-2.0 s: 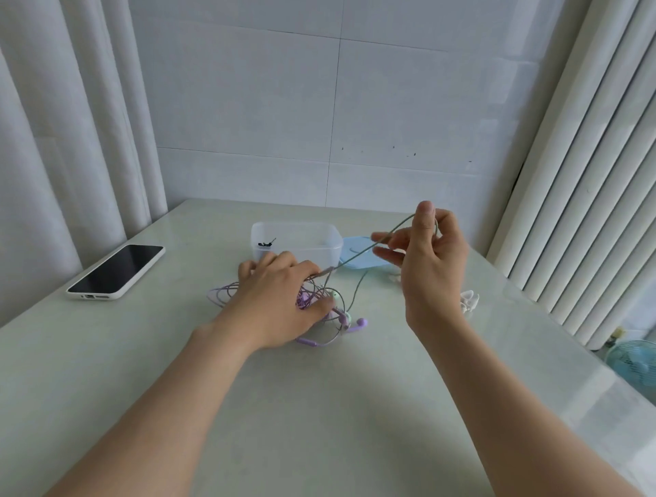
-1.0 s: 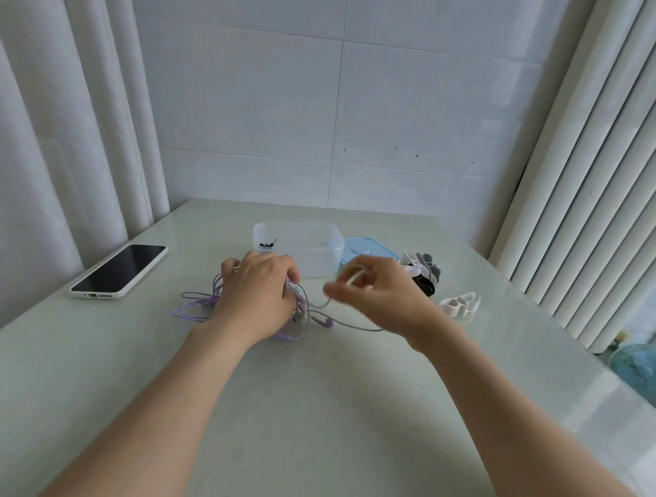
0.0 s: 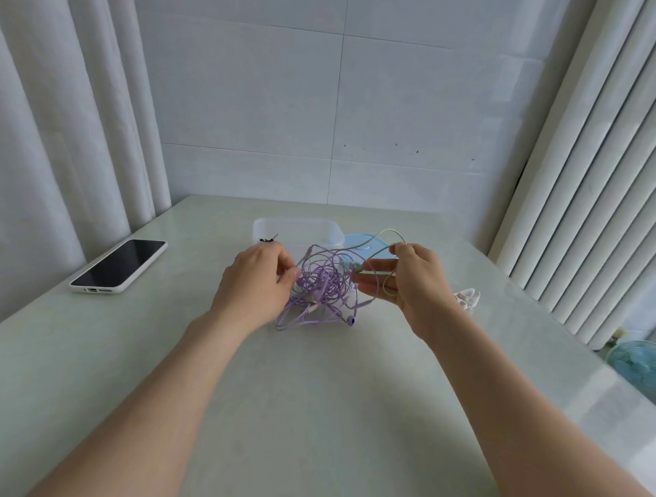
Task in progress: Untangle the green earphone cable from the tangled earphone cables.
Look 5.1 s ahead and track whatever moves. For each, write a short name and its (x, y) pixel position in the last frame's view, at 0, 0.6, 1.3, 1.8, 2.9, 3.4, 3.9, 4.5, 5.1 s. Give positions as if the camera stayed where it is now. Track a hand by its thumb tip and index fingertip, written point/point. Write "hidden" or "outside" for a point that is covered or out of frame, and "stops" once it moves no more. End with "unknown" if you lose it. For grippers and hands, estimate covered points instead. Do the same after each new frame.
tangled purple earphones: (322, 283) (328, 292) (324, 297) (334, 303) (317, 291) (319, 284) (336, 280) (335, 280) (356, 279)
green earphone cable: (359, 251) (365, 279) (354, 301) (351, 273) (359, 312) (362, 320) (335, 307) (356, 323) (328, 254)
left hand: (293, 270)/(290, 272) (301, 273)/(308, 277) (317, 256)/(317, 262) (321, 266)/(334, 273) (262, 276)/(285, 267) (275, 260)/(291, 256) (283, 243)/(298, 242) (304, 240)/(303, 245) (255, 215)/(250, 229)
right hand: (398, 253)/(386, 253) (403, 285)/(393, 256) (341, 257)/(337, 233) (369, 230)/(358, 230) (345, 273)/(349, 291) (333, 270)/(332, 285) (365, 251)/(361, 248) (356, 247)/(347, 259) (396, 259)/(407, 273)

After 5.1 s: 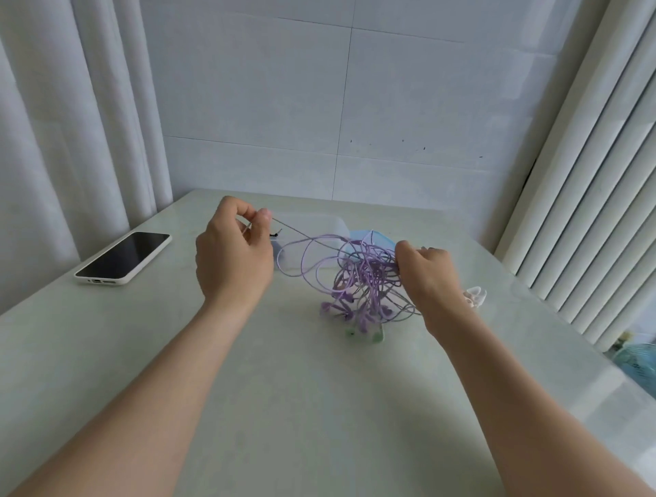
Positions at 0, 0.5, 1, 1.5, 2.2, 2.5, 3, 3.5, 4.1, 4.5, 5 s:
tangled purple earphones: (361, 275) (354, 288) (346, 288) (346, 286) (347, 284) (344, 285) (335, 274) (299, 254) (301, 272) (302, 276) (310, 274)
green earphone cable: (333, 249) (309, 276) (315, 280) (349, 299) (354, 303) (358, 305) (347, 263) (357, 235) (336, 271) (329, 299) (330, 248)
left hand: (260, 208)/(255, 222) (267, 237)/(263, 244) (256, 252)/(247, 260) (254, 281)/(259, 280) (340, 294)/(332, 277) (334, 294)/(327, 282) (358, 289)/(344, 241) (303, 260)/(277, 243) (291, 265)/(310, 264) (302, 262)/(306, 268) (322, 264)/(309, 265)
right hand: (402, 255)/(413, 270) (397, 263)/(371, 252) (399, 251)/(377, 252) (419, 266)/(416, 277) (383, 284)/(374, 289) (389, 294)/(368, 300) (362, 259)/(350, 265) (436, 213)/(428, 210) (371, 229)/(384, 265) (339, 280)/(337, 295) (350, 245)/(339, 262)

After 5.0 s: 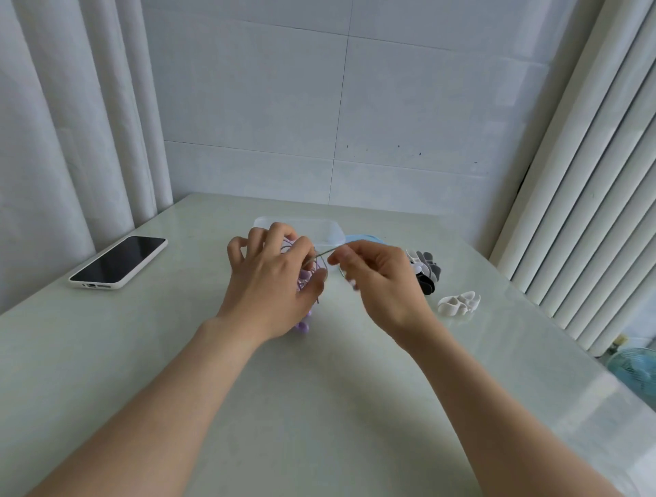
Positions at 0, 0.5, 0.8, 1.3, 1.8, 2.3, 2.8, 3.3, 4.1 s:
tangled purple earphones: (305, 279) (285, 278) (293, 289) (302, 292) (291, 304) (295, 294) (301, 297) (300, 300) (294, 309)
green earphone cable: (325, 253) (354, 296) (342, 257) (317, 275) (340, 242) (342, 258) (367, 340) (338, 286) (326, 275)
left hand: (317, 269)/(304, 270) (263, 268)/(261, 262) (285, 253)/(282, 261) (323, 264)/(298, 287) (283, 256)/(287, 255) (300, 259)/(303, 262) (327, 274)/(326, 258) (296, 266)/(293, 270) (314, 255)/(287, 275)
right hand: (345, 251)/(333, 267) (416, 204)/(403, 225) (386, 259)/(390, 251) (321, 278)/(319, 268) (393, 234)/(381, 233) (404, 265)/(405, 283) (333, 270)/(327, 274) (367, 290)/(351, 296) (338, 272)/(338, 272)

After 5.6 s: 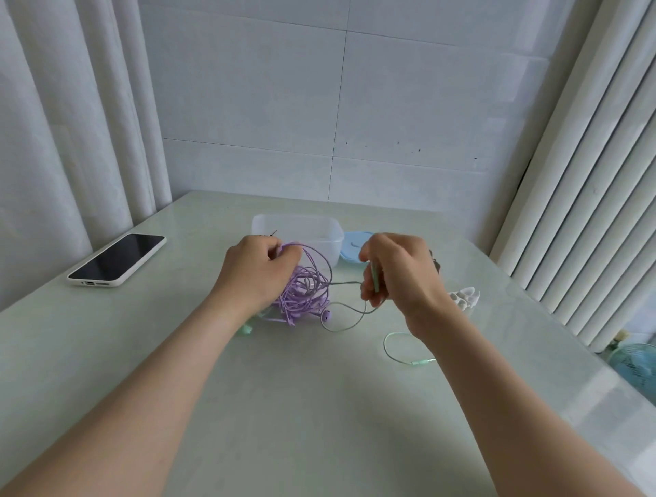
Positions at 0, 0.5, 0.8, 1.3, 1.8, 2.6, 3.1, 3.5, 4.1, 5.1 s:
tangled purple earphones: (301, 290) (298, 288) (293, 287) (303, 281) (312, 284) (325, 281) (329, 267) (328, 270) (328, 290) (325, 288)
green earphone cable: (363, 304) (349, 328) (347, 326) (366, 335) (370, 328) (389, 331) (394, 319) (391, 325) (390, 331) (377, 328)
left hand: (292, 245)/(278, 270) (310, 243)/(307, 249) (300, 230)/(284, 239) (275, 256)/(280, 237) (286, 249)/(269, 269) (307, 273)/(306, 275) (299, 237)/(298, 240) (301, 243)/(299, 246) (336, 271)/(308, 257) (325, 253)/(330, 257)
right hand: (373, 256)/(366, 267) (326, 286)/(345, 305) (314, 293)/(340, 296) (336, 274)/(346, 286) (360, 278)/(350, 287) (355, 269)/(357, 284) (361, 257)/(359, 264) (361, 254)/(368, 265) (352, 262)/(347, 271) (340, 256)/(339, 267)

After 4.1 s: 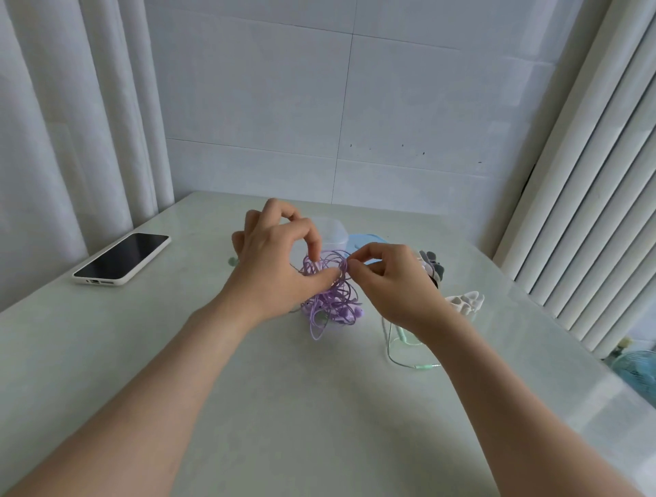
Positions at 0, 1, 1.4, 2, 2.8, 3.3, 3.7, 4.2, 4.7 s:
green earphone cable: (394, 334) (381, 331) (369, 310) (367, 328) (330, 251) (359, 315) (359, 308) (332, 243) (346, 273)
left hand: (340, 273)/(313, 258) (330, 255)/(335, 259) (316, 243)/(303, 263) (347, 255)/(320, 276) (286, 210)/(296, 224) (336, 277)/(324, 275) (324, 271)/(319, 275) (284, 215)/(292, 220) (337, 267)/(313, 271)
right hand: (356, 264)/(351, 274) (345, 258)/(344, 269) (360, 272)/(355, 286) (356, 263)/(356, 273) (362, 270)/(363, 283) (365, 264)/(366, 275) (361, 264)/(364, 272) (355, 271)/(356, 279) (364, 262)/(363, 270)

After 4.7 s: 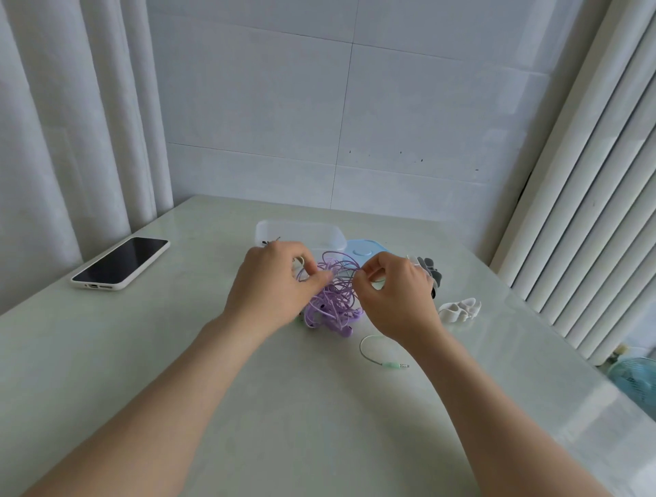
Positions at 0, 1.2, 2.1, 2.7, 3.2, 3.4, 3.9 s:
tangled purple earphones: (334, 293) (342, 289) (346, 285) (349, 288) (354, 284) stops
green earphone cable: (344, 280) (338, 285) (322, 293) (311, 298) (321, 297) (338, 297) (344, 294)
left hand: (335, 273)/(312, 277) (327, 271)/(315, 276) (321, 274)/(307, 280) (243, 212)/(248, 222) (287, 286)/(309, 273) (303, 273)/(309, 253) (335, 269)/(334, 273)
right hand: (362, 269)/(361, 277) (366, 263)/(369, 271) (376, 257)/(378, 263) (379, 261)/(380, 267) (383, 251)/(381, 258) stops

